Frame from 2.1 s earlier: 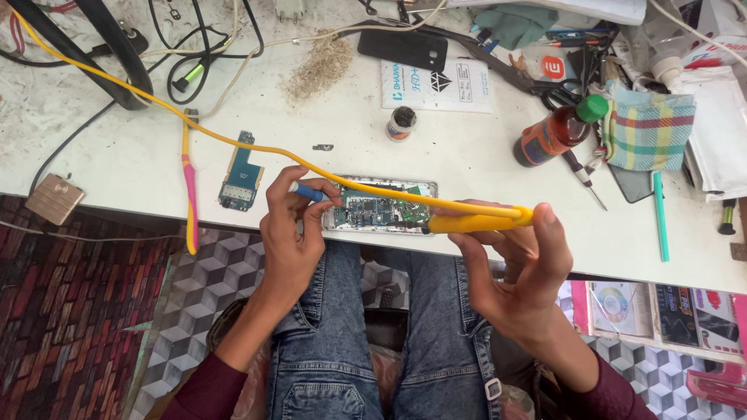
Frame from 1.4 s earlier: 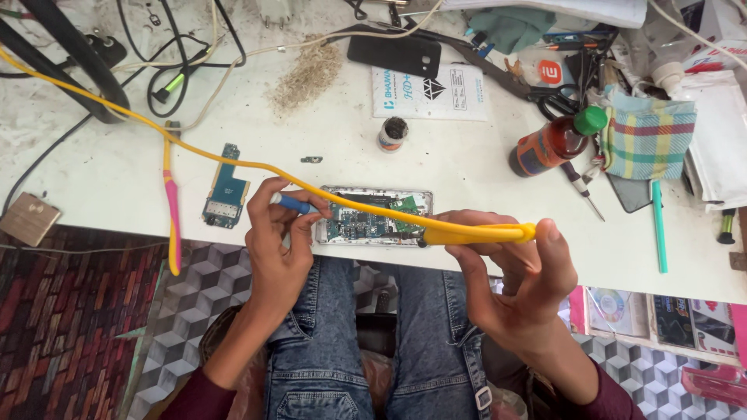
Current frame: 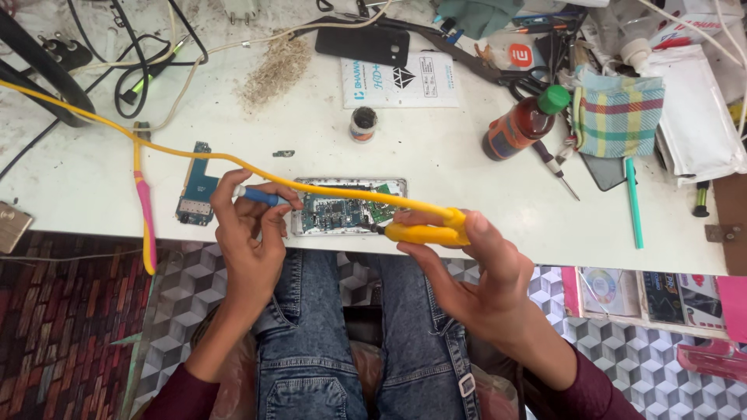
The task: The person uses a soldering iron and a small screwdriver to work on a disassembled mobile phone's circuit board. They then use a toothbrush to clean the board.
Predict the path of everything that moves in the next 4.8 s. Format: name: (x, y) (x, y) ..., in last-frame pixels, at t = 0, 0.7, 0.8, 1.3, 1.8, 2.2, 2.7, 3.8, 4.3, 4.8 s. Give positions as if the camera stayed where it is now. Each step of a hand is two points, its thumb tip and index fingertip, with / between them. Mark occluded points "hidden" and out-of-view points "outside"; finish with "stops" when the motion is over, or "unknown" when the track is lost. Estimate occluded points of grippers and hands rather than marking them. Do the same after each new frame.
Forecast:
yellow soldering iron: (414, 234) (412, 228) (411, 229) (415, 227) (424, 221) (412, 224) (419, 215) (414, 220) stops
right hand: (406, 249)/(461, 209) (411, 242)/(475, 207) (410, 242)/(474, 196) (408, 238)/(467, 191) (414, 230)/(476, 175) (403, 236)/(449, 186) (410, 231)/(461, 174) (408, 229)/(454, 166) (408, 232)/(449, 175) (404, 229)/(448, 171)

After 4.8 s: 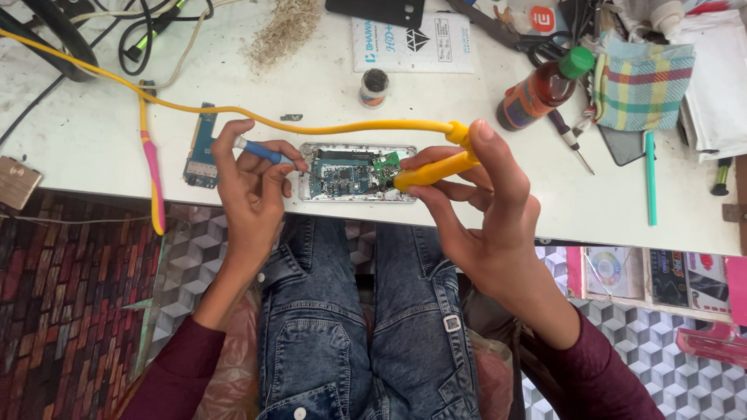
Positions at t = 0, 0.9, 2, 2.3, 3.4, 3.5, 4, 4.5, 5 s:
yellow soldering iron: (423, 175) (425, 173) (430, 162) (449, 152) (456, 73) (458, 76) (470, 165) (443, 170) (430, 173)
right hand: (415, 190)/(467, 119) (419, 184)/(479, 116) (422, 186)/(477, 99) (441, 171)/(527, 99) (446, 87)/(557, 65) (452, 87)/(569, 75) (461, 163)/(583, 171) (436, 171)/(535, 141) (426, 174)/(509, 141)

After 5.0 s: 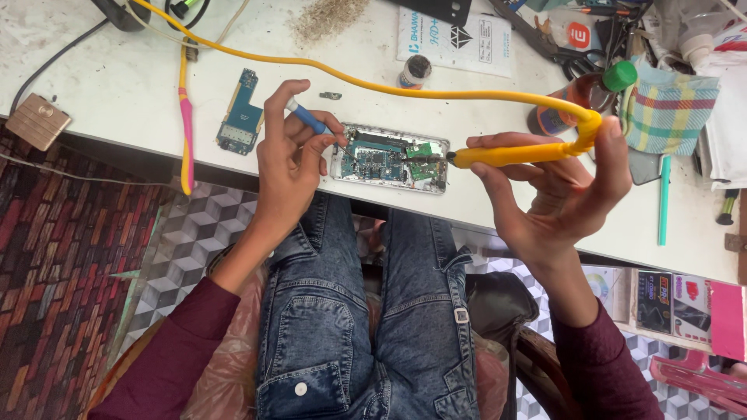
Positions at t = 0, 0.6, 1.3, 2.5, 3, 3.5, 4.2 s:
yellow soldering iron: (497, 155) (492, 152) (502, 144) (508, 140) (513, 136) (514, 134) (552, 77)
right hand: (480, 161)/(605, 123) (475, 160)/(574, 99) (476, 157)/(582, 83) (483, 155)/(590, 90) (488, 150)/(599, 72) (488, 147)/(619, 67) (519, 96)/(657, 93)

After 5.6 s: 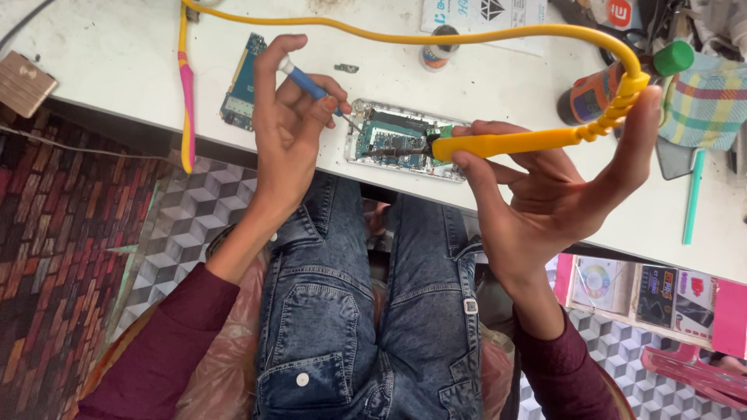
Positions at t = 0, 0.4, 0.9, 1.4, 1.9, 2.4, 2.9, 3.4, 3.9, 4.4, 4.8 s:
yellow soldering iron: (490, 145) (488, 149) (463, 132) (469, 130) (465, 135) (459, 152) (461, 153) (456, 154) (455, 152) (426, 144) (434, 147)
right hand: (472, 164)/(622, 145) (470, 161)/(620, 152) (448, 144)/(547, 79) (458, 135)/(584, 109) (448, 138)/(567, 112) (448, 153)/(558, 130) (452, 156)/(562, 145) (447, 157)/(557, 133) (441, 156)/(537, 109) (413, 147)/(484, 117) (419, 152)/(486, 101)

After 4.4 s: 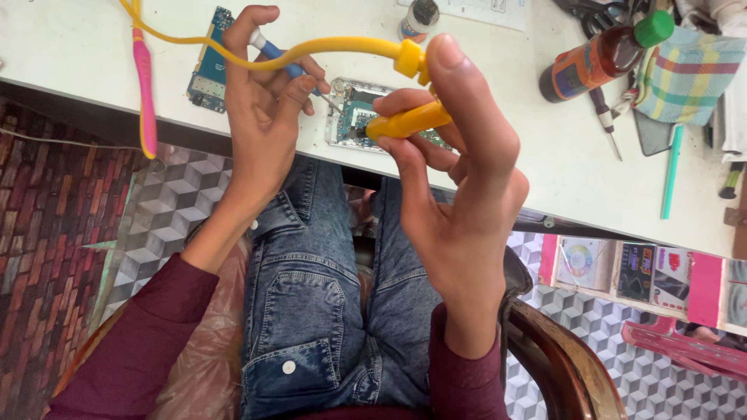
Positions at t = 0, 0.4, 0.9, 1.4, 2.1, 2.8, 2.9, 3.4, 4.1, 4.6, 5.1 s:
yellow soldering iron: (399, 124) (407, 127) (438, 122) (452, 114) (456, 111) (469, 113) (469, 116) (475, 117) stops
small blue screwdriver: (288, 65) (293, 67) (295, 70) (294, 74) (288, 79) (286, 85) (287, 85) (291, 86) (285, 85) (287, 83) (291, 82)
left hand: (315, 76)/(273, 27) (320, 78)/(279, 28) (320, 78)/(278, 27) (318, 80)/(280, 33) (307, 88)/(275, 42) (304, 94)/(269, 54) (308, 93)/(273, 54) (309, 98)/(279, 48) (308, 93)/(270, 45) (310, 91)/(269, 47) (317, 86)/(272, 43)
right hand: (388, 129)/(456, 91) (394, 133)/(456, 73) (416, 131)/(513, 56) (432, 135)/(534, 62) (437, 137)/(542, 91) (440, 123)/(607, 59) (438, 123)/(608, 61) (442, 124)/(611, 70) (449, 124)/(610, 66) stops

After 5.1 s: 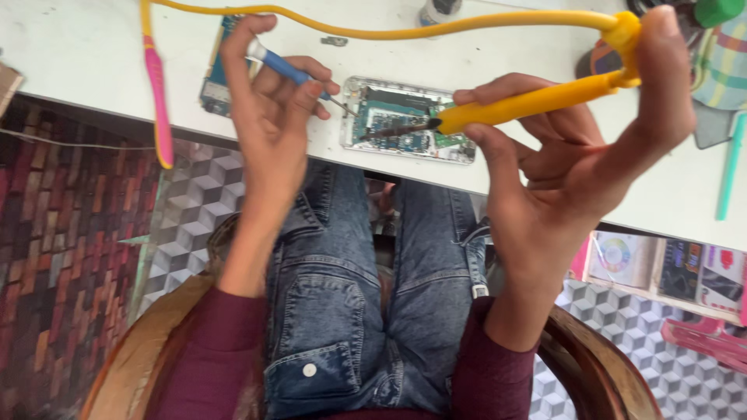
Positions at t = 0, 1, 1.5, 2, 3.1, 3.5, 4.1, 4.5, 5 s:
yellow soldering iron: (504, 110) (512, 112) (487, 130) (505, 127) (554, 66) (547, 64) (517, 126) (491, 125) (494, 131)
left hand: (321, 78)/(270, 31) (322, 86)/(262, 45) (313, 84)/(254, 47) (315, 84)/(257, 49) (312, 82)/(255, 45) (314, 82)/(250, 44) (317, 87)/(260, 53) stops
right hand: (471, 117)/(669, 44) (475, 112)/(680, 43) (454, 137)/(679, 88) (477, 134)/(722, 95) (544, 56)/(689, 122) (537, 53)/(685, 127) (468, 108)/outside (443, 118)/(707, 99) (446, 123)/(709, 112)

